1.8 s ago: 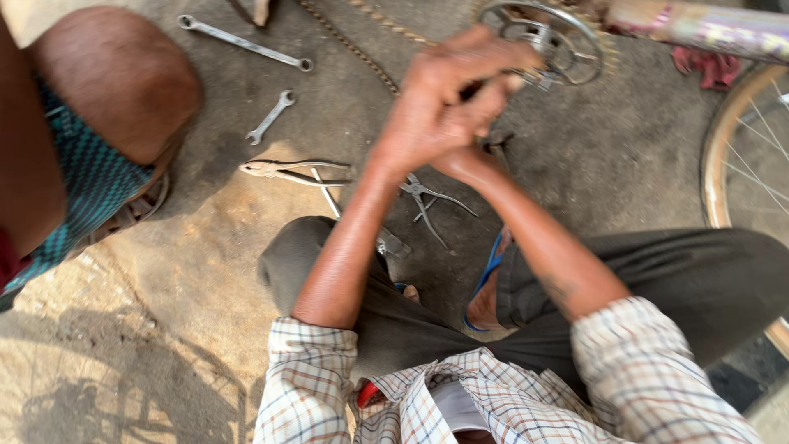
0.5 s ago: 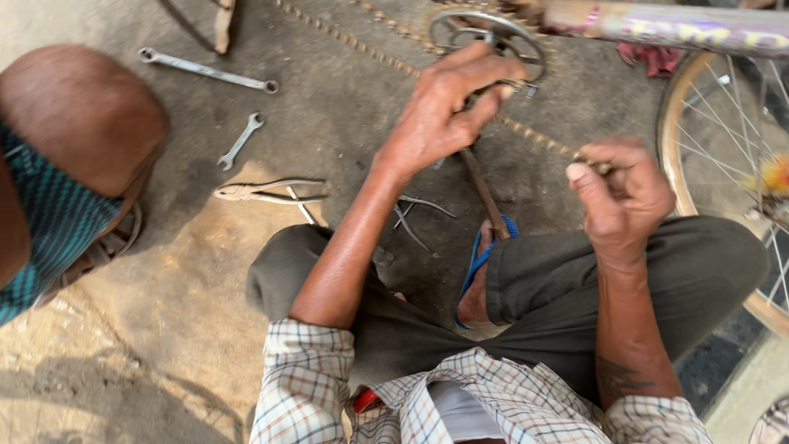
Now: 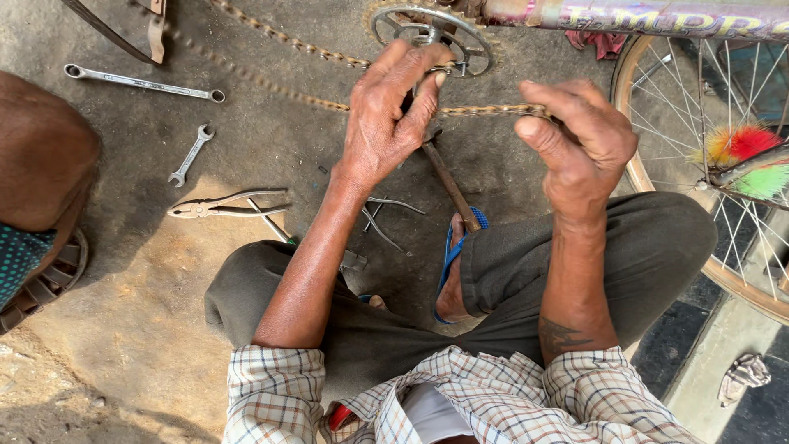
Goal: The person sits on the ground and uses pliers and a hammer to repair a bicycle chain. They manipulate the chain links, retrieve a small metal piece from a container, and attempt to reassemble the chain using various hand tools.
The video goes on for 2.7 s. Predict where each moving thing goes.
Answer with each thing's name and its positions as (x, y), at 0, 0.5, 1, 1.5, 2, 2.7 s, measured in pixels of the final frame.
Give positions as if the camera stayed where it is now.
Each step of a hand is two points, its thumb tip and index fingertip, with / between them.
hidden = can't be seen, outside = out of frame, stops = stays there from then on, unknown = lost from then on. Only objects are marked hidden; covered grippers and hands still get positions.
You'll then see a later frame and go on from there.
bicycle chain: (446, 111) (444, 124) (434, 104) (438, 104) (437, 103) (436, 96)
left hand: (437, 80)/(445, 59) (432, 98)/(444, 73) (419, 99)/(429, 72) (425, 114)/(436, 84) (426, 118)/(436, 90) (416, 96)/(427, 103)
right hand: (516, 124)/(529, 97) (523, 123)/(530, 109) (457, 123)/(463, 94) (448, 120)/(467, 82) (451, 105)/(454, 96) (448, 103)/(448, 91)

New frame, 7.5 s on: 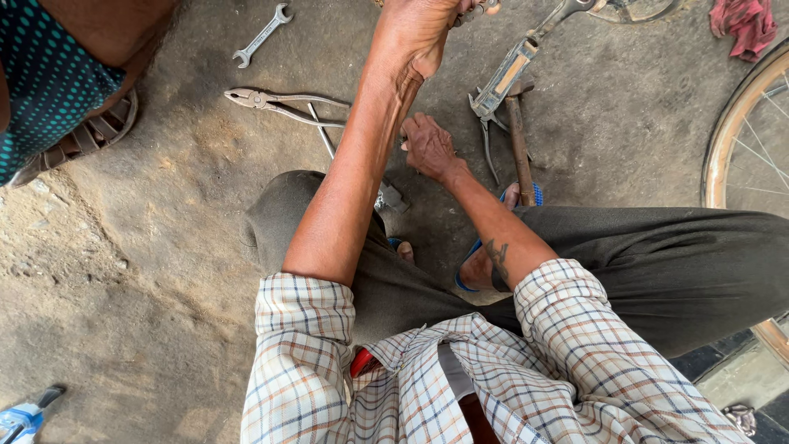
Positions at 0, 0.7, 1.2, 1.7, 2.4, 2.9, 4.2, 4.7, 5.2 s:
bicycle chain: (471, 7) (499, 2) (498, 3) outside outside outside (493, 39) (473, 28) outside
small metal chain link: hidden (530, 35) outside outside outside outside (520, 22) (493, 15) hidden
left hand: outside outside outside outside (523, 11)/outside (525, 8)/outside (510, 9)/outside outside outside
right hand: (408, 143)/(408, 137) outside outside outside outside outside (524, 22)/(532, 14) (502, 6)/(510, 1) (518, 22)/(520, 4)

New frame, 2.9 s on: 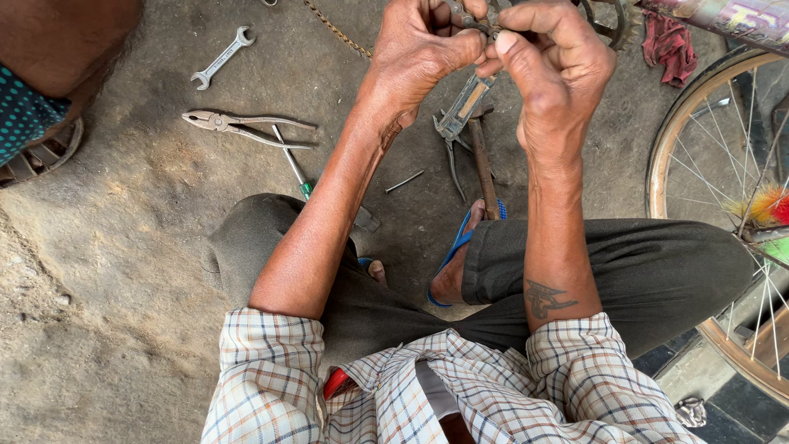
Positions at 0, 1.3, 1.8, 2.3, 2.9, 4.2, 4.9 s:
bicycle chain: (473, 21) (459, 68) (440, 57) (436, 28) (432, 33) stops
small metal chain link: (494, 32) (484, 54) (458, 46) hidden hidden hidden hidden
left hand: (488, 39)/(482, 18) (474, 40)/(474, 26) (463, 25)/outside (432, 2)/outside (410, 22)/(396, 42) (414, 11)/(421, 9) outside/(417, 5)
right hand: (510, 32)/(504, 20) (488, 54)/(495, 47) (467, 38)/(474, 34) (481, 52)/(483, 35) (432, 45)/(432, 30) (454, 31)/(451, 9) (477, 49)/(485, 25)

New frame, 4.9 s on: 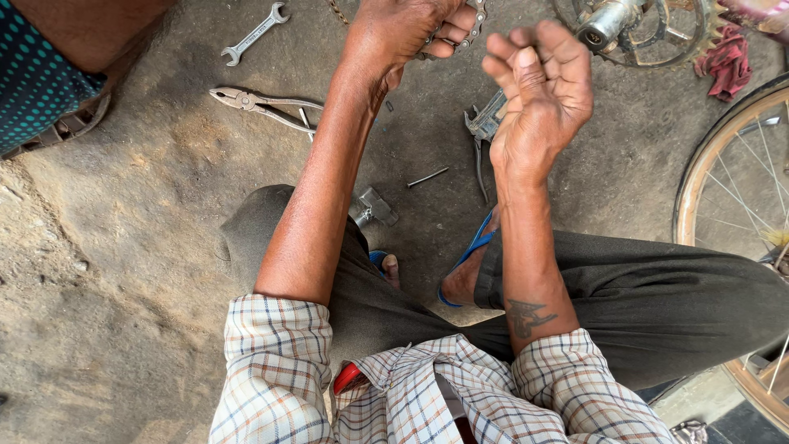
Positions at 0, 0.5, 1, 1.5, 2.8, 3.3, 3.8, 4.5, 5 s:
bicycle chain: (475, 30) (481, 29) (479, 37) (478, 37) (483, 40) (482, 38) (485, 37) (478, 14) (475, 9)
small metal chain link: hidden (507, 7) (500, 3) outside outside (499, 2) (494, 17) (484, 4) (477, 21)
left hand: outside outside/(472, 3) outside/(481, 2) outside outside/(486, 4) outside outside/(480, 12) outside/(471, 11) (471, 7)/(449, 5)
right hand: (528, 50)/(540, 25) (510, 15)/(517, 3) outside/(506, 0) outside (503, 3)/outside (515, 6)/outside (502, 19)/outside (496, 6)/outside outside

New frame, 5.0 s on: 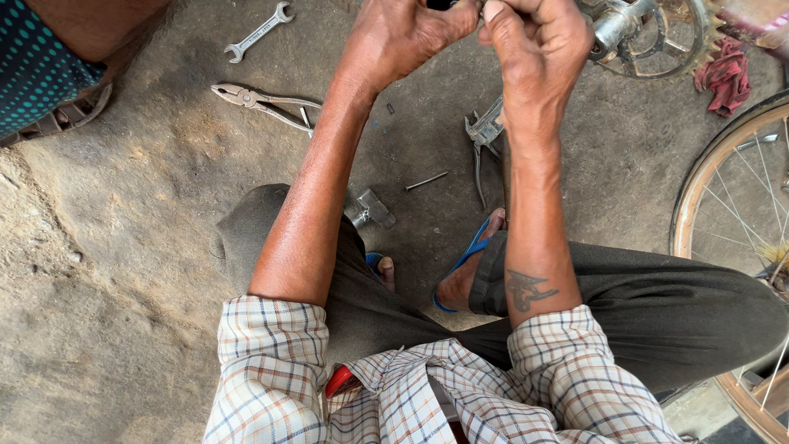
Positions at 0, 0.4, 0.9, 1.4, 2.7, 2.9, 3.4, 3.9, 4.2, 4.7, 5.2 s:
bicycle chain: (478, 15) (469, 31) (439, 31) (422, 34) (439, 39) (440, 40) (446, 34) (443, 46) (439, 27) (456, 29) (460, 30)
small metal chain link: (479, 27) (473, 40) (467, 54) hidden (461, 61) (463, 64) (466, 57) (450, 46) (465, 43) (479, 48) (472, 32)
left hand: (474, 13)/(453, 10) (467, 56)/(443, 51) (433, 62)/(429, 73) (441, 55)/(447, 60) (438, 54)/(448, 61) (443, 56)/(449, 66) (444, 50)/(447, 44) (446, 38)/(444, 41) (444, 39)/(439, 32) (459, 44)/(455, 31) (450, 28)/(450, 33)
right hand: (494, 1)/(493, 5) (485, 31)/(478, 21) (488, 48)/(482, 36) (467, 59)/(464, 45) (481, 54)/(471, 49) (481, 55)/(474, 57) (490, 50)/(479, 41) (475, 52)/(466, 54) (384, 111)/(392, 95) (391, 116)/(400, 106) (486, 71)/(486, 69)

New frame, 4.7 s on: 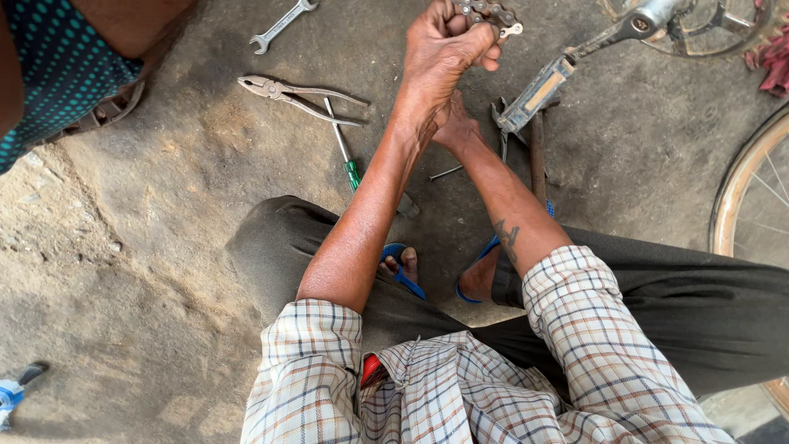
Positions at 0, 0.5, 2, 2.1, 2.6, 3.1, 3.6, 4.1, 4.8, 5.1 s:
bicycle chain: (486, 11) (490, 12) (502, 28) (499, 28) (496, 25) (502, 24) (533, 23) (564, 22) (554, 16) (548, 10)
small metal chain link: (510, 31) (504, 13) hidden hidden hidden (518, 33) (543, 27) (574, 29) (564, 24) (560, 20)
left hand: (489, 27)/(485, 14) (480, 11)/(480, 16) (505, 33)/(506, 17) (504, 33)/(503, 20) (504, 35)/(498, 14) (509, 41)/(503, 20) (522, 27)/(523, 38) (549, 24)/(553, 27) (541, 21)/(544, 20) (535, 18)/outside
right hand: (414, 104)/(423, 94) (518, 55)/(519, 53) (522, 26)/(528, 24) (523, 28)/(528, 23) (519, 31)/(526, 31) (525, 37)/(527, 28) (550, 35)/(554, 18) (599, 14)/(595, 20) outside/(589, 13) (591, 1)/(583, 10)

